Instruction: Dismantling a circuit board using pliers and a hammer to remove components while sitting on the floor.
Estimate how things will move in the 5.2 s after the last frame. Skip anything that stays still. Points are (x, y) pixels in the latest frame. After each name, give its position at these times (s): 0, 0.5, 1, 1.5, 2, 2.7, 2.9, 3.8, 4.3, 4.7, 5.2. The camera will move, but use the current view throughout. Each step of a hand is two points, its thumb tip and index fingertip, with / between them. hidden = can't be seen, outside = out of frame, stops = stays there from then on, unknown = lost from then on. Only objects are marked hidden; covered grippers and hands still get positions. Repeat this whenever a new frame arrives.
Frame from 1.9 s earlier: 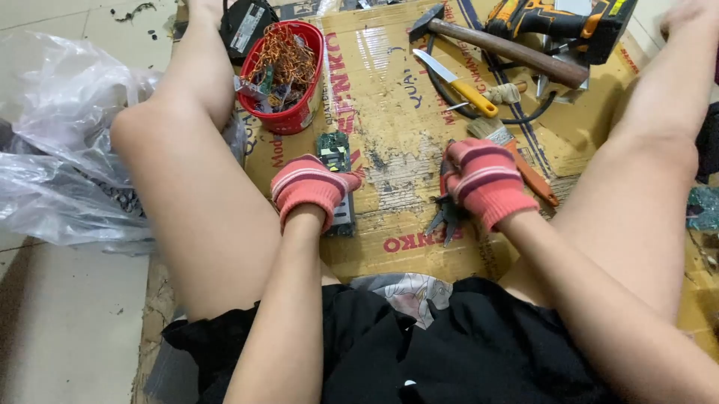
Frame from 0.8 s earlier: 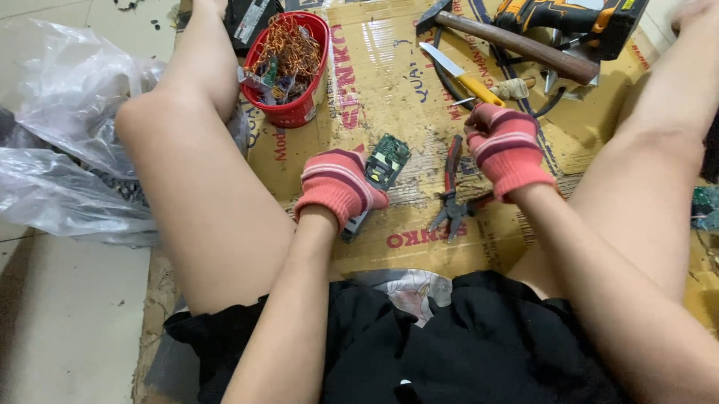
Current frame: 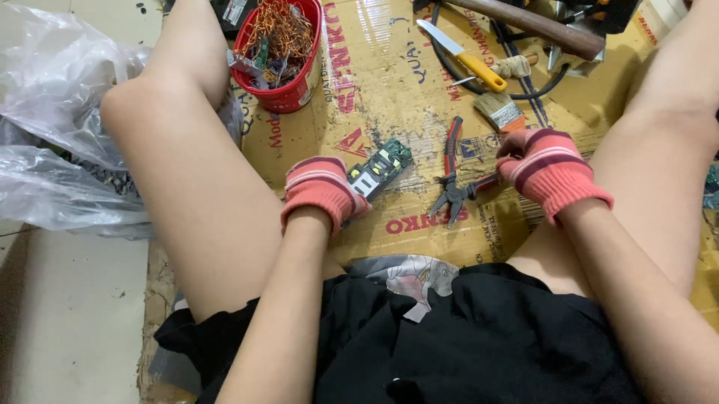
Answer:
green circuit board with metal heat sink: (373, 176) (387, 164) (399, 158) stops
wooden-handled chisel: (506, 68) (507, 72) (554, 53) (459, 128) (414, 118) (382, 105) (395, 83) (363, 86) (353, 88) (363, 90) (361, 95)
wooden-handled hammer: (511, 16) (511, 16) (511, 16) (511, 16) (511, 16) (511, 16) (511, 16) (511, 16) (500, 1) (494, 15) (514, 36)
left hand: (369, 200)/(347, 179) (382, 191)/(366, 165) (385, 183)/(370, 144) (375, 174)/(368, 146) (376, 174)/(369, 148) (389, 136)/(374, 109) (397, 83)/(387, 84) (393, 83)/(390, 88) (388, 86)/(382, 97) (400, 85)/(393, 99) (399, 92)/(392, 90)
right hand: (505, 161)/(495, 158) (522, 104)/(518, 78) (548, 70)/(564, 57) (472, 134)/(469, 109) (399, 112)/(412, 100) (379, 94)/(387, 100) (372, 101)/(401, 109) (482, 99)/(493, 87) (518, 45)/(542, 26) (513, 56)/(533, 34) (519, 90)/(518, 91)

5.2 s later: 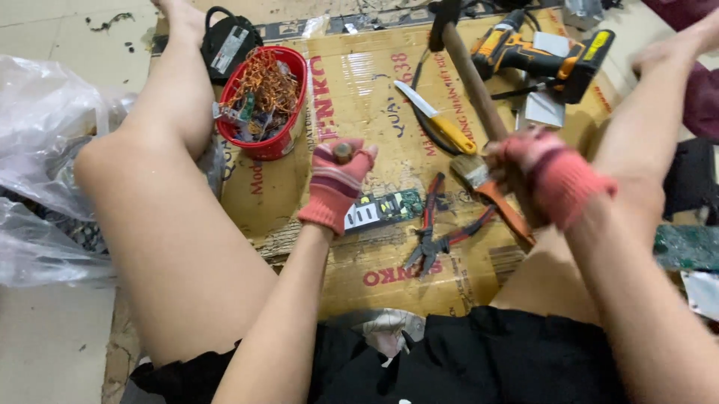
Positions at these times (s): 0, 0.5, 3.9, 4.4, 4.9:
wooden-handled chisel: (343, 154) (348, 148) (366, 168) (368, 168) (374, 167)
wooden-handled hammer: (484, 107) (530, 186) (383, 310) (462, 208) (424, 257)
left hand: (379, 150)/(372, 148) (377, 149)/(375, 148) (388, 160)/(380, 153) (389, 167)/(385, 159) (376, 162)/(378, 159)
right hand: (489, 153)/(488, 153) (504, 177)/(492, 109) (436, 244)/(431, 179) (536, 140)/(552, 134) (476, 218)/(460, 207)

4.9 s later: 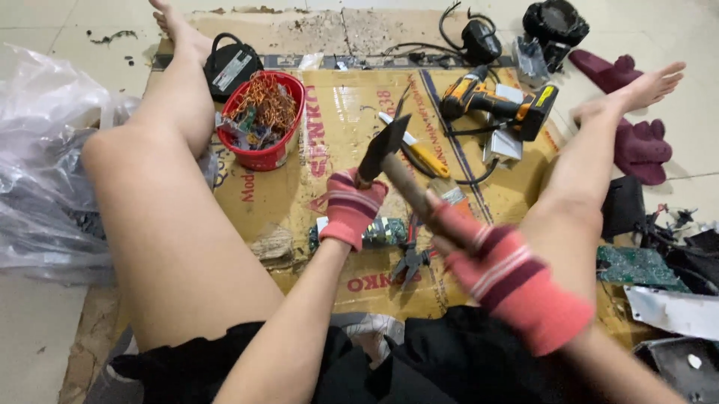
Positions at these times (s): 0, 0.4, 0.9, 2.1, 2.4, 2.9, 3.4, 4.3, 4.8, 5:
green circuit board with metal heat sink: (368, 233) (360, 235) (355, 238) (361, 237) (357, 235) (351, 232) (361, 241) (347, 243) (321, 243) (340, 246)
wooden-handled chisel: (363, 182) (367, 198) hidden (390, 197) (394, 198) (399, 199) (405, 200) (364, 201) (327, 195) (345, 198)
wooden-handled hammer: (427, 208) (478, 194) (468, 216) stops
left hand: (365, 176)/(367, 174) (342, 223)/(338, 206) (320, 216)/(303, 201) (318, 218)/(306, 203) (320, 218)/(308, 206) (324, 212)/(308, 203) (323, 217)/(313, 203) (323, 217)/(311, 204) (321, 218)/(310, 208) (314, 211)/(302, 201)
right hand: (456, 215)/(442, 208) (465, 193)/(459, 172) (356, 212)/(360, 197) (384, 187)/(391, 203) (358, 203)/(373, 202) (376, 185)/(393, 201) (394, 188)/(398, 201) (362, 202)/(372, 180) (358, 178)/(349, 163) (272, 223)/(288, 222)

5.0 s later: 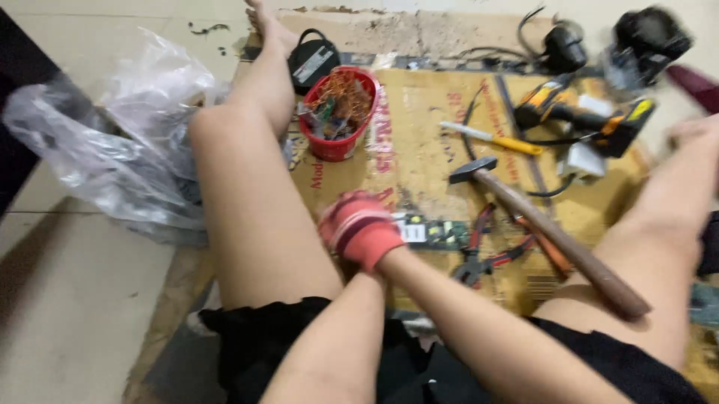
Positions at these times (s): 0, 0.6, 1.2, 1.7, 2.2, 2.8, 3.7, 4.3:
green circuit board with metal heat sink: (425, 232) (445, 233) (452, 229) (458, 227) (477, 210) stops
wooden-handled chisel: (406, 194) (478, 212) (462, 205) (445, 194) (443, 183) (456, 195) (443, 198) (441, 183)
left hand: (375, 203)/(365, 192) (378, 211)/(367, 200) (378, 211)/(369, 202) (379, 208)/(368, 199) (374, 213)/(363, 206) (364, 219)/(351, 215) (468, 204)/(464, 192) (472, 190)/(464, 180)
right hand: (336, 209)/(349, 211) (516, 155)/(507, 182) (491, 166)/(479, 185) (456, 160)/(456, 179) (449, 155)/(448, 178) (464, 163)/(463, 192) (458, 190)/(446, 171) (429, 241)/(440, 197)

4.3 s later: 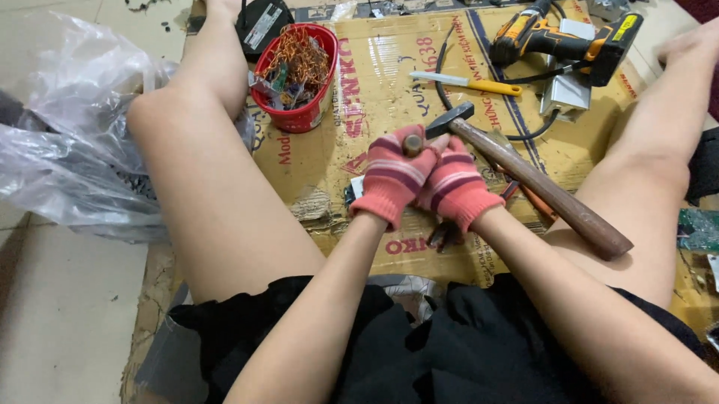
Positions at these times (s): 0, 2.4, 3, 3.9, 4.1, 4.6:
wooden-handled chisel: (412, 146) (398, 110) (392, 117) (386, 119) (390, 118) (382, 117)
wooden-handled hammer: (527, 175) (494, 178) (456, 196) (487, 212) (572, 200) (566, 169)
left hand: (445, 149)/(437, 139) (425, 114)/(419, 113) (409, 124)/(407, 127) (416, 119)/(411, 124) (409, 125)/(403, 122) (405, 117)/(399, 114)
right hand: (406, 208)/(414, 160) (449, 163)/(448, 116) (441, 147)/(436, 108) (470, 140)/(452, 142) (540, 134)/(534, 159) (599, 100)/(571, 120)

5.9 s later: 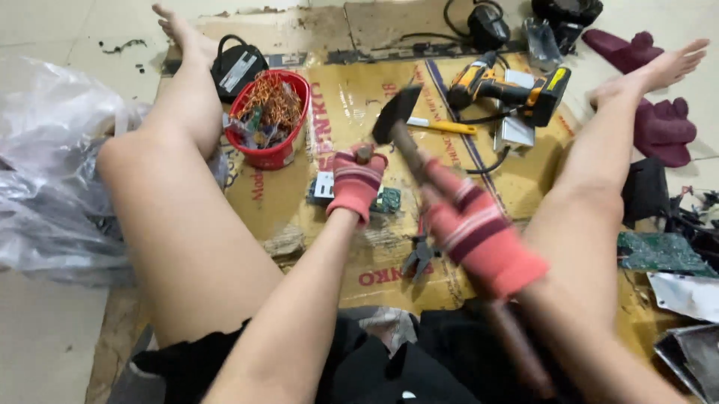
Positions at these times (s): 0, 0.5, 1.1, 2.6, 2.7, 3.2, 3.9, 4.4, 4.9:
green circuit board with metal heat sink: (343, 193) (343, 193) (350, 194) (355, 191) (356, 194) (347, 192) (352, 189) (353, 187) (353, 157)
wooden-handled chisel: (364, 155) (361, 155) (335, 157) hidden hidden (394, 193) (390, 191) (396, 196) (389, 174)
wooden-handled hammer: (449, 213) (465, 161) (447, 188) stops
left hand: (387, 145)/(385, 144) (383, 158)/(380, 154) (324, 170)/(321, 164) (330, 177)/(323, 170) (332, 174)/(322, 171) (328, 168)/(320, 172) (323, 170)/(320, 176) (320, 165)/(316, 171) (365, 179)/(332, 145)
right hand: (419, 211)/(402, 166) (433, 140)/(420, 118) (324, 145)/(329, 148) (358, 171)/(372, 175) (353, 169)/(363, 170) (406, 197)/(406, 197) (402, 200)/(401, 199) (400, 204)/(391, 197) (393, 181)/(385, 178)

